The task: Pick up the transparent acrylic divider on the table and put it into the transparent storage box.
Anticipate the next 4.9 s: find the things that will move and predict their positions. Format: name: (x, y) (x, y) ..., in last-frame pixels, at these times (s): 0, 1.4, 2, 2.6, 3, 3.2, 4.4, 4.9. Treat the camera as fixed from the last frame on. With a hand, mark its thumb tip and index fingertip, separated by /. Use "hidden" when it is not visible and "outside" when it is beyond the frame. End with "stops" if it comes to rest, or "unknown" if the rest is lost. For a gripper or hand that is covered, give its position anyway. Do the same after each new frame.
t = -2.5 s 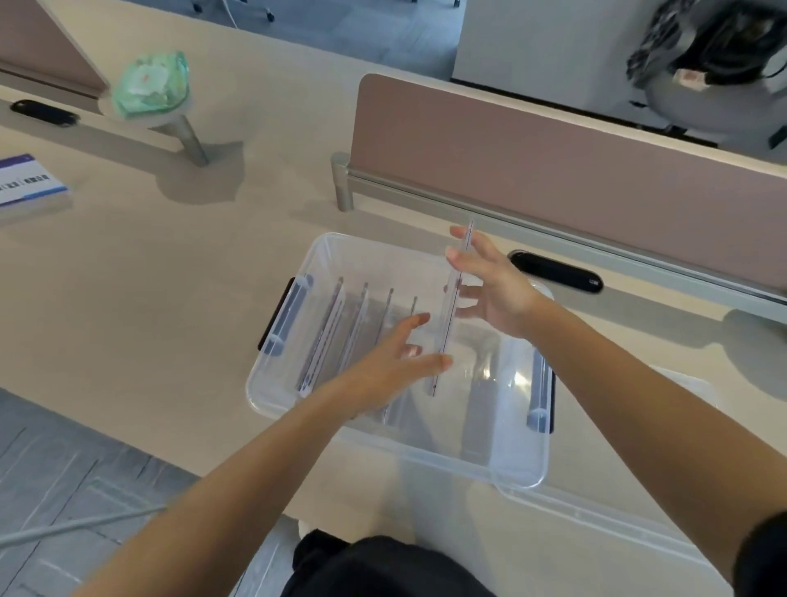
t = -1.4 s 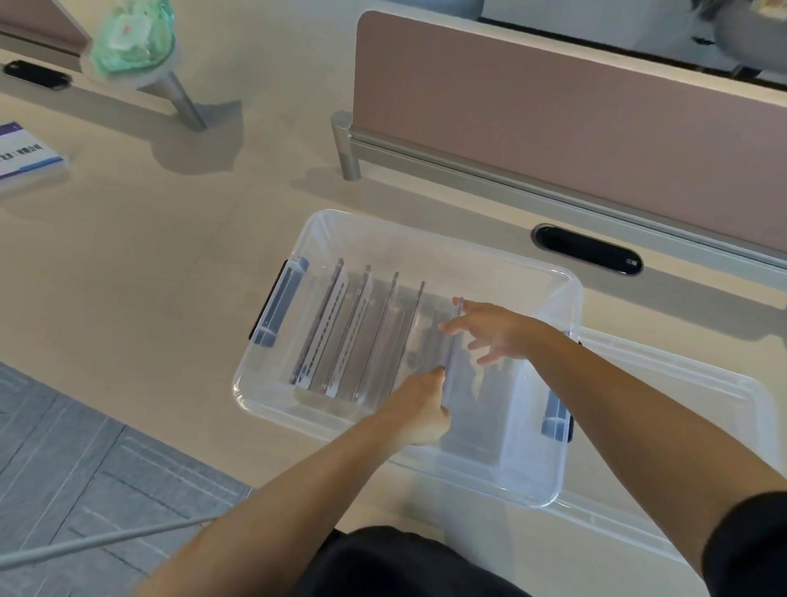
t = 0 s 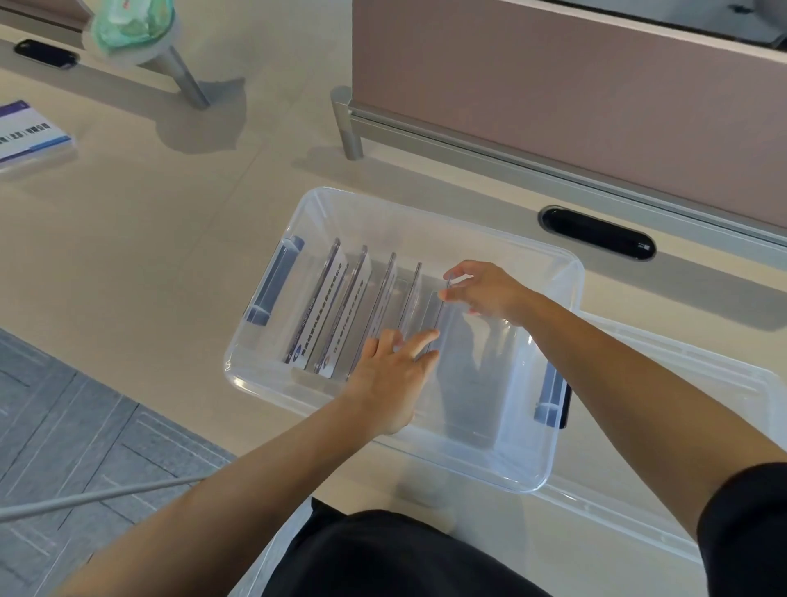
clear acrylic divider with printed name card: (27, 137) (27, 137) (27, 137) (27, 137) (35, 144) (52, 145) (33, 101) (84, 123)
left hand: (407, 400)/(434, 347) (130, 372)/(141, 349) outside outside outside outside outside outside
right hand: (436, 292)/(443, 282) (179, 322)/(210, 320) outside outside outside/(20, 126) (12, 102)/(5, 120) outside outside

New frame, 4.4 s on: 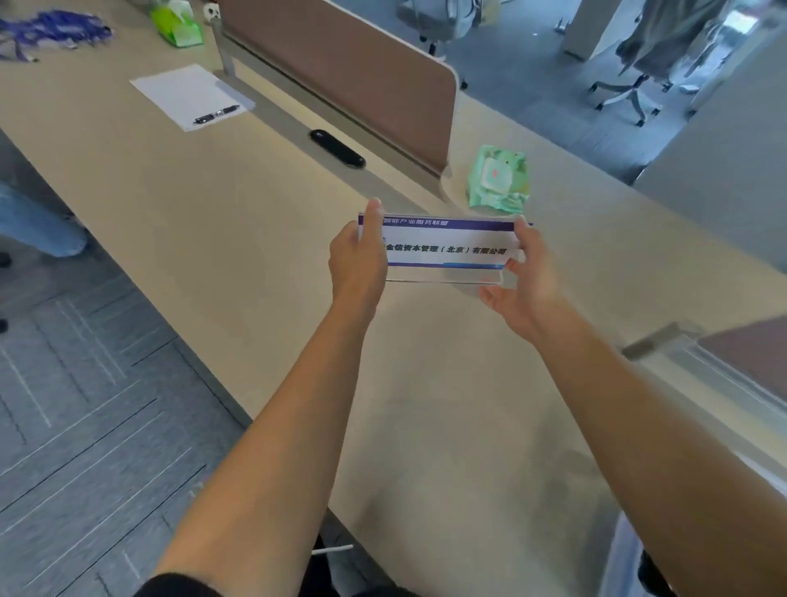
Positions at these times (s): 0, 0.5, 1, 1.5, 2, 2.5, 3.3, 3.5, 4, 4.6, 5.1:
clear acrylic divider with printed name card: (443, 246) (681, 401) outside outside outside outside outside outside outside outside outside
left hand: (375, 200)/(390, 239) (597, 348)/(608, 380) outside outside outside outside outside outside outside outside outside
right hand: (509, 224)/(493, 234) outside/(770, 393) outside outside outside outside outside outside outside outside outside

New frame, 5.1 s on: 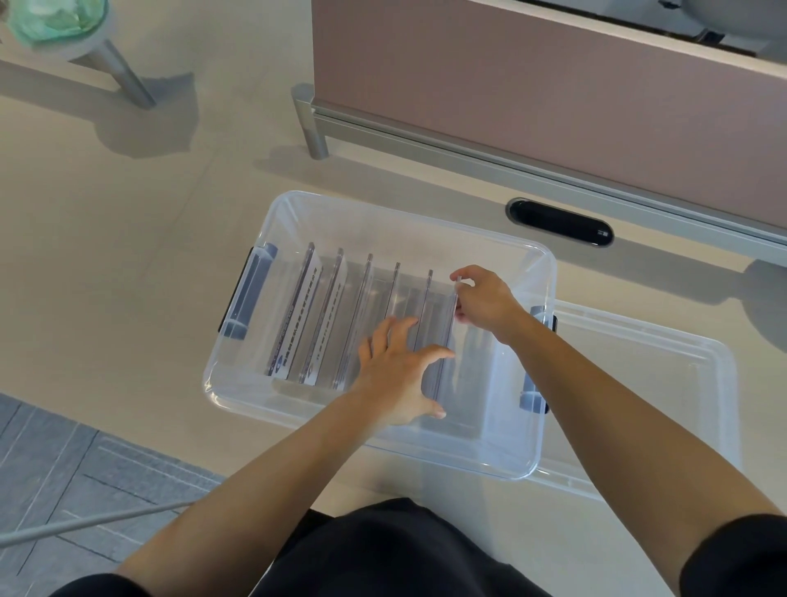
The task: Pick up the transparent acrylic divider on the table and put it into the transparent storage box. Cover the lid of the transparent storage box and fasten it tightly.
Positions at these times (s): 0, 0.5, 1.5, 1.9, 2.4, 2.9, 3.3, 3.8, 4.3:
transparent storage box lid: (637, 404) (637, 404) (637, 404) (637, 404) (614, 409) (607, 410) (659, 402) outside (731, 567)
left hand: (447, 409)/(451, 349) (446, 411)/(450, 351) (542, 403)/(549, 401) (650, 389)/(641, 346) (592, 376)/(583, 301) (583, 371)/(575, 311) (629, 350)/(616, 284) outside/(756, 327) (762, 521)/(728, 484)
right hand: (467, 287)/(449, 280) (465, 290)/(447, 282) (627, 357)/(626, 381) (709, 383)/(714, 379) (659, 359)/(672, 323) (644, 364)/(649, 320) (705, 352)/(723, 318) outside outside

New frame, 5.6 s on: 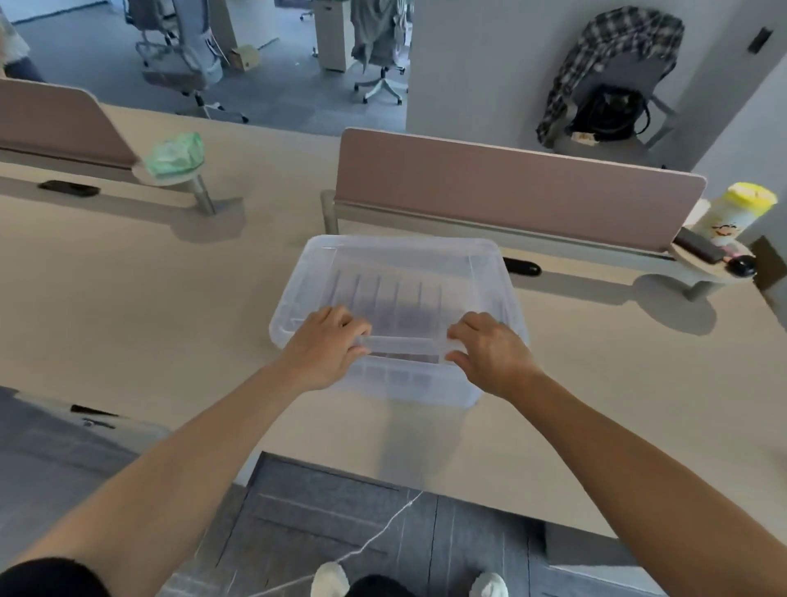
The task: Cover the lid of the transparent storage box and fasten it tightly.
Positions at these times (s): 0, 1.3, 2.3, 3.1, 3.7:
left hand: (362, 348)/(358, 337) (374, 291)/(370, 275) (398, 293)/(387, 260) (324, 272)/(301, 293) (356, 280)/(311, 264)
right hand: (453, 356)/(457, 339) (409, 293)/(421, 272) (408, 294)/(423, 265) (473, 287)/(492, 318) (452, 264)/(481, 281)

